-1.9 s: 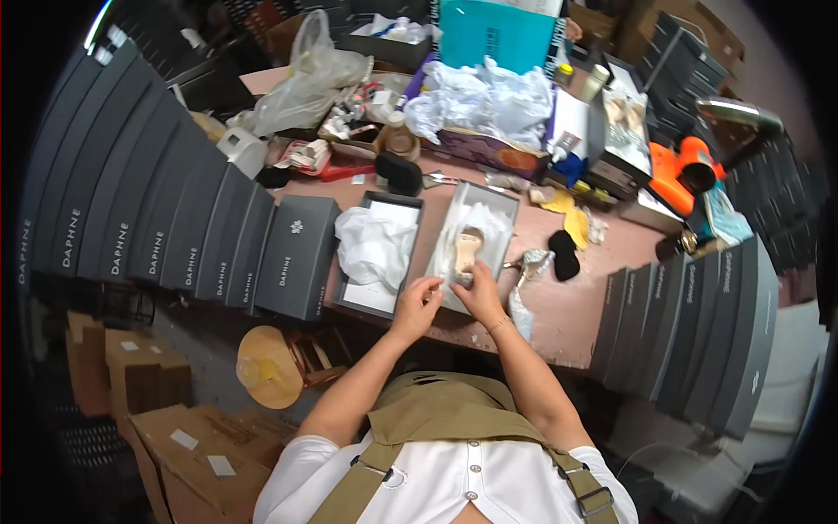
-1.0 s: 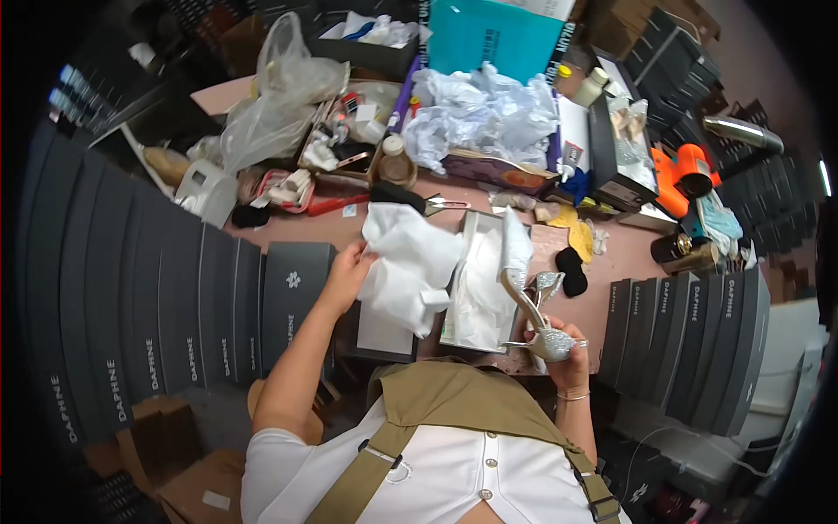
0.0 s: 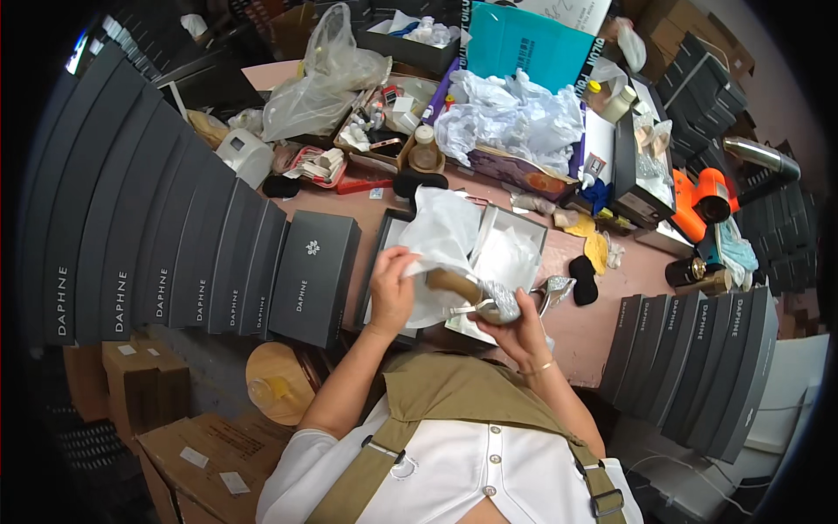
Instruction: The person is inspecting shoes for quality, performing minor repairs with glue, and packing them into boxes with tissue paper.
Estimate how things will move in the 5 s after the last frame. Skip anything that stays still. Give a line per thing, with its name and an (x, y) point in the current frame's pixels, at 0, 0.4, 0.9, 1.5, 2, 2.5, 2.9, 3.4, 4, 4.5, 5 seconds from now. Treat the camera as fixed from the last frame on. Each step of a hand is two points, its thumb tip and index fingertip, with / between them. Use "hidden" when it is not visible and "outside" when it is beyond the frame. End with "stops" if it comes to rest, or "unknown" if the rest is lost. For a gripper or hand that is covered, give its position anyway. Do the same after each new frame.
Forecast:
silver glitter high-heel shoe: (469, 288) (503, 294) (531, 312) hidden hidden hidden hidden hidden hidden hidden hidden
white fabric shoe bag: (439, 242) (460, 220) (531, 293) (449, 252) (583, 360) (587, 350) (587, 373) (553, 366) (468, 310) (482, 318) (483, 307)
white fabric shoe bag: (505, 259) (505, 259) (505, 259) (505, 259) (505, 259) (557, 272) (582, 199) (557, 217) (568, 213) (573, 207) (627, 280)
left hand: (406, 271)/(413, 255) (448, 269)/(454, 254) (531, 384)/(557, 373) (423, 266)/(430, 257) (509, 276)/(513, 249) (506, 261)/(522, 239) (472, 197)/(474, 196) (497, 275)/(514, 261) (504, 270)/(517, 264) (499, 285)/(520, 274) (478, 262)/(507, 237)
right hand: (524, 295)/(495, 295) (558, 310)/(527, 309) (544, 310)/(528, 285) (463, 322)/(458, 296) (587, 366)/(586, 350) (594, 362)/(592, 343) (580, 384)/(587, 363) (564, 379)/(551, 358) (465, 298)/(472, 296) (487, 326)/(504, 303) (501, 284)/(503, 283)

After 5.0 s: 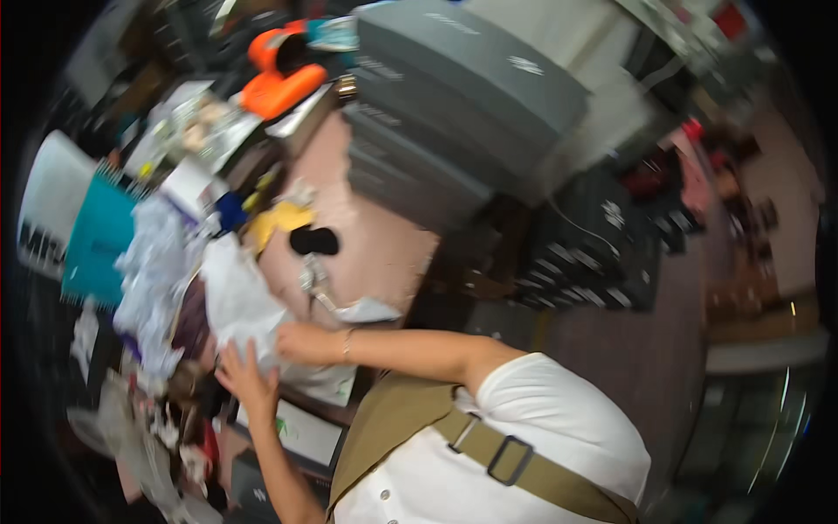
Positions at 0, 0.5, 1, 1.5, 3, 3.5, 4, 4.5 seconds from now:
silver glitter high-heel shoe: (338, 299) (324, 296) (317, 356) (315, 358) (344, 309) (375, 302) hidden hidden
white fabric shoe bag: (242, 299) (291, 328) (416, 297) (225, 351) (187, 402) (255, 336) (306, 351) (219, 412)
left hand: (269, 372)/(245, 343) (231, 367)/(224, 358) (284, 353)/(281, 346) (307, 384)/(307, 370) (248, 318)/(251, 314) (331, 331)/(324, 320) (435, 370)/(430, 356) (277, 390)/(269, 372)
right hand: (289, 357)/(289, 353) (348, 328)/(339, 309) (352, 376)/(326, 352) (325, 368)/(303, 345) (401, 273)/(375, 288) (407, 278)/(376, 286) (356, 299)/(332, 291) (325, 399)/(299, 380)

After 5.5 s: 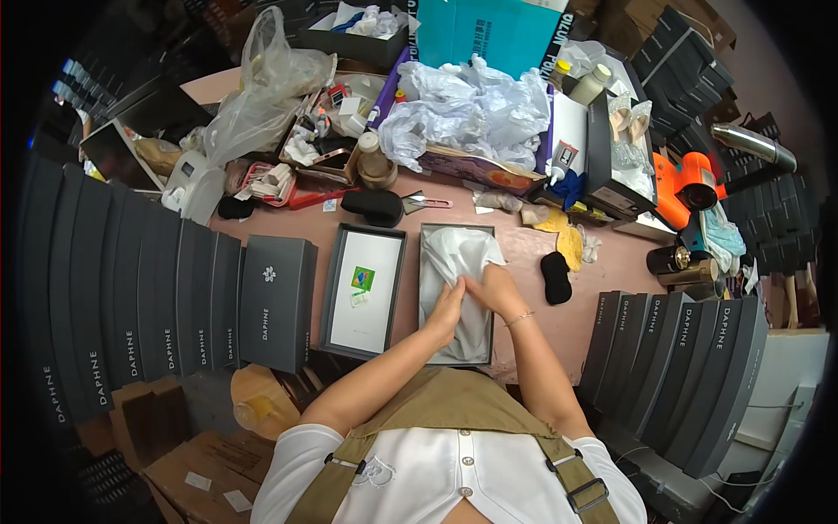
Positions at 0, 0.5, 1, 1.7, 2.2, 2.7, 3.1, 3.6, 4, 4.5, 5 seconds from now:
white fabric shoe bag: (461, 255) (462, 272) hidden hidden hidden hidden hidden hidden hidden hidden hidden
gray shoebox base: (457, 295) (457, 295) (466, 323) (482, 335) (717, 491) (718, 455) (723, 447) stops
gray DAPHNE shoebox lid: (364, 290) (366, 289) (463, 298) (484, 315) (752, 467) (761, 426) stops
left hand: (462, 279)/(466, 279) (402, 320)/(390, 313) (424, 344)/(428, 331) (421, 316)/(442, 307) (746, 444)/(745, 408) (728, 434)/(732, 382) (721, 395)/(718, 381) (721, 395)/(720, 380) (668, 386)/(657, 367) (631, 397)/(629, 362) (385, 389)/(397, 383)
right hand: (468, 276)/(486, 273) (458, 297)/(461, 272) (483, 323)/(504, 288) (470, 374)/(510, 329) (738, 495)/(760, 462) (737, 459)/(739, 421) (727, 443)/(727, 411) (728, 449)/(728, 408) (716, 450)/(712, 411) (697, 451)/(700, 423) (607, 419)/(607, 409)

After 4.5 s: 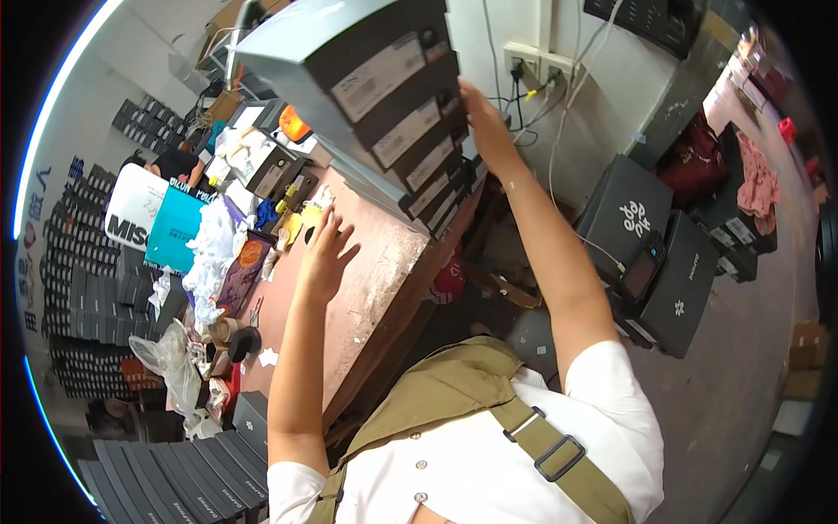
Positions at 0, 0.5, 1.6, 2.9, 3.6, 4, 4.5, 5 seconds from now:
gray DAPHNE shoebox lid: (253, 422) (253, 422) (253, 422) (299, 380) (250, 396) (240, 402) stops
gray shoebox base: hidden hidden hidden (337, 386) (293, 329) stops
white paper tags: hidden hidden hidden hidden hidden hidden (271, 346) (290, 369)
white fabric shoe bag: hidden hidden hidden hidden (269, 332) (269, 332) (275, 328) (286, 332)
left hand: (326, 222)/(330, 210) (325, 408)/(337, 398) (296, 129)/(318, 124) (328, 402)/(330, 396) (297, 415)/(284, 415) (287, 321)/(271, 310) (272, 345)/(275, 339) (288, 367)/(294, 360)
right hand: (479, 93)/(463, 91) (451, 220)/(450, 215) (443, 41)/(439, 25) (345, 370)/(350, 356) (293, 390)/(291, 382) (314, 326)/(307, 319) (315, 353)/(317, 343) (322, 342)/(323, 338)

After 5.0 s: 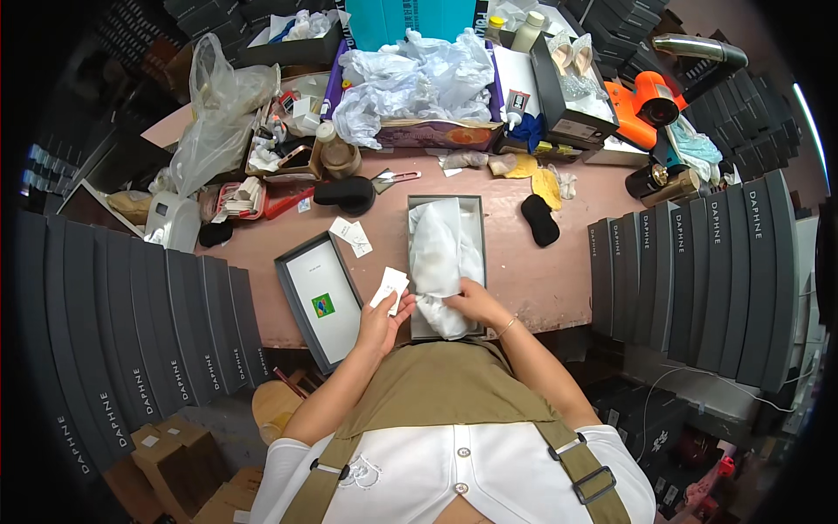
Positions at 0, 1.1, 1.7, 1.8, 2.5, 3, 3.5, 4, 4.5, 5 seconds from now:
white fabric shoe bag: (436, 262) (391, 259) (397, 221) (319, 212) (333, 285) stops
silver glitter high-heel shoe: hidden hidden (523, 265) (498, 264) (421, 285) (428, 288) (434, 288) (435, 285) (463, 272) (444, 267)
left hand: (396, 291)/(401, 283) (337, 254)/(358, 234) (290, 224)/(291, 214) (227, 233)/(226, 224) (386, 258)/(432, 263) (391, 269)/(426, 256) (397, 272)/(426, 260) (415, 260)/(440, 264) (454, 248)/(484, 275) (427, 244)/(414, 233)
right hand: (448, 299)/(445, 289) (432, 312)/(426, 296) (557, 259)/(534, 248) (575, 271)/(553, 260) (440, 293)/(439, 281) (421, 264)/(419, 254) (419, 257)/(426, 235) (456, 266)/(464, 260) (590, 356)/(595, 358) (669, 502)/(662, 493)

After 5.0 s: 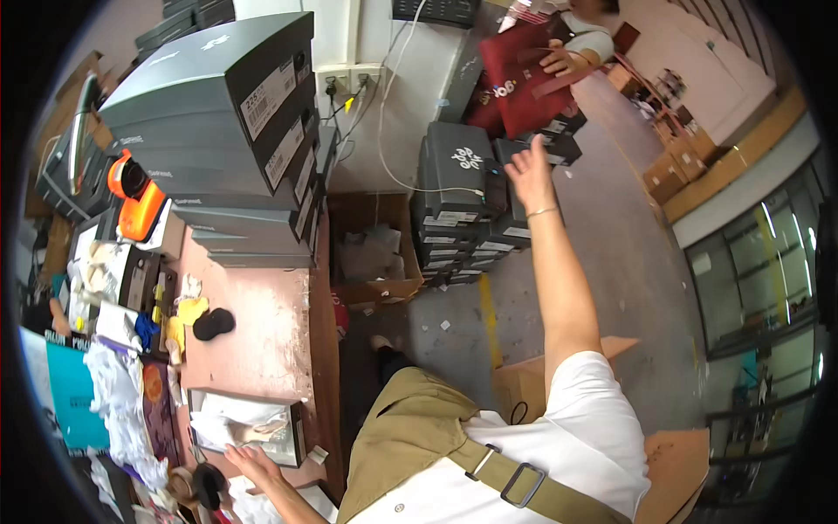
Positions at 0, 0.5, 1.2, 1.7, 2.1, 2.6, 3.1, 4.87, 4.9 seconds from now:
dark red tote bag: (526, 79) (513, 85) (407, 382) (432, 444) (460, 415) (484, 448) outside outside outside
left hand: (225, 445)/(228, 446) (340, 391)/(318, 389) (403, 405)/(385, 389) (425, 425)/(406, 426) (470, 389)/(459, 387) (486, 428)/(472, 432) outside outside outside
right hand: (538, 140)/(530, 146) (543, 119)/(532, 112) (472, 334)/(438, 325) (441, 394)/(421, 393) (447, 362)/(423, 367) (449, 397)/(435, 403) outside outside outside

